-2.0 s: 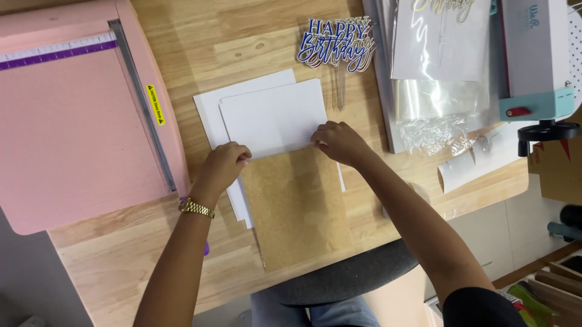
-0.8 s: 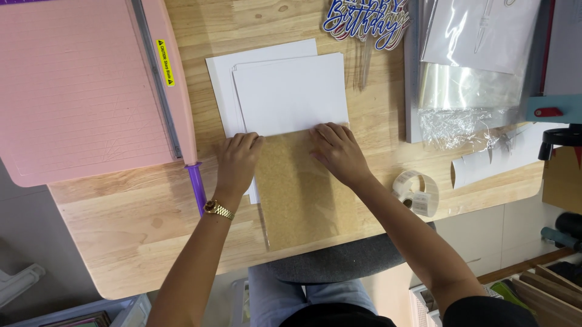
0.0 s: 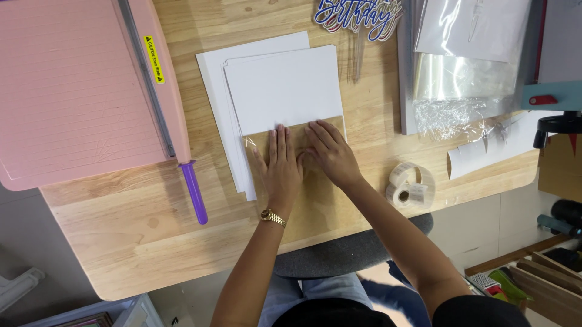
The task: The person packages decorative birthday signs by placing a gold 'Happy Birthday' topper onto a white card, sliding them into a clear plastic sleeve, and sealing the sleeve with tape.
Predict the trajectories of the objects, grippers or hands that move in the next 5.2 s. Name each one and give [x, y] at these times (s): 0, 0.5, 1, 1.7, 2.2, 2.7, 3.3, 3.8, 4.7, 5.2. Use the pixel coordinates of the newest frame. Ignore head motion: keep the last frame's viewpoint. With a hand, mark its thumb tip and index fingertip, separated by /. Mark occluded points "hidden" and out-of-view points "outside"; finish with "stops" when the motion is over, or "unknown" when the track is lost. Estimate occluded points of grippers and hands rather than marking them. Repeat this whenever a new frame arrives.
roll of white sticker tape: [408, 188] [408, 188] [408, 188] [408, 188] [408, 188] [401, 189] [394, 190] [394, 190] [406, 190] [403, 185]
right hand: [307, 147]/[307, 128] [303, 143]/[303, 126] [320, 140]/[327, 118] [318, 140]/[324, 118] [361, 178]/[374, 162] [386, 178]/[394, 164] [403, 176]/[408, 168] [409, 173]/[410, 168] [436, 158]/[437, 156] [464, 152]/[468, 150]

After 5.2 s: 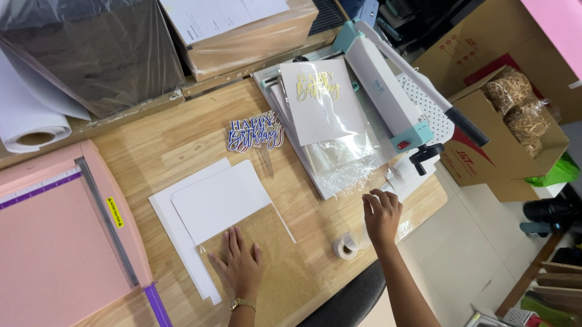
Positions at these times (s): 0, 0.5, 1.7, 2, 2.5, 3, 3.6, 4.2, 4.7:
right hand: [365, 198]/[365, 196] [356, 194]/[357, 191] [237, 229]/[238, 226] [237, 234]/[237, 230] [235, 237]/[237, 232] [234, 236]/[240, 231] [240, 236]/[246, 224] [247, 231]/[255, 220] [248, 234]/[254, 220]

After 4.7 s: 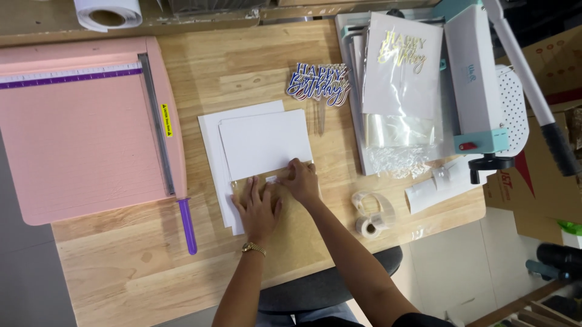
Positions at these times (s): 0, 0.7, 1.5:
kraft-backed card with birthday topper in clear sleeve: [283, 223] [286, 220] [318, 213]
left hand: [282, 199]/[270, 183] [267, 242]/[250, 221] [290, 247]/[284, 225]
right hand: [280, 182]/[289, 170] [320, 200]/[323, 196] [401, 246]/[395, 234]

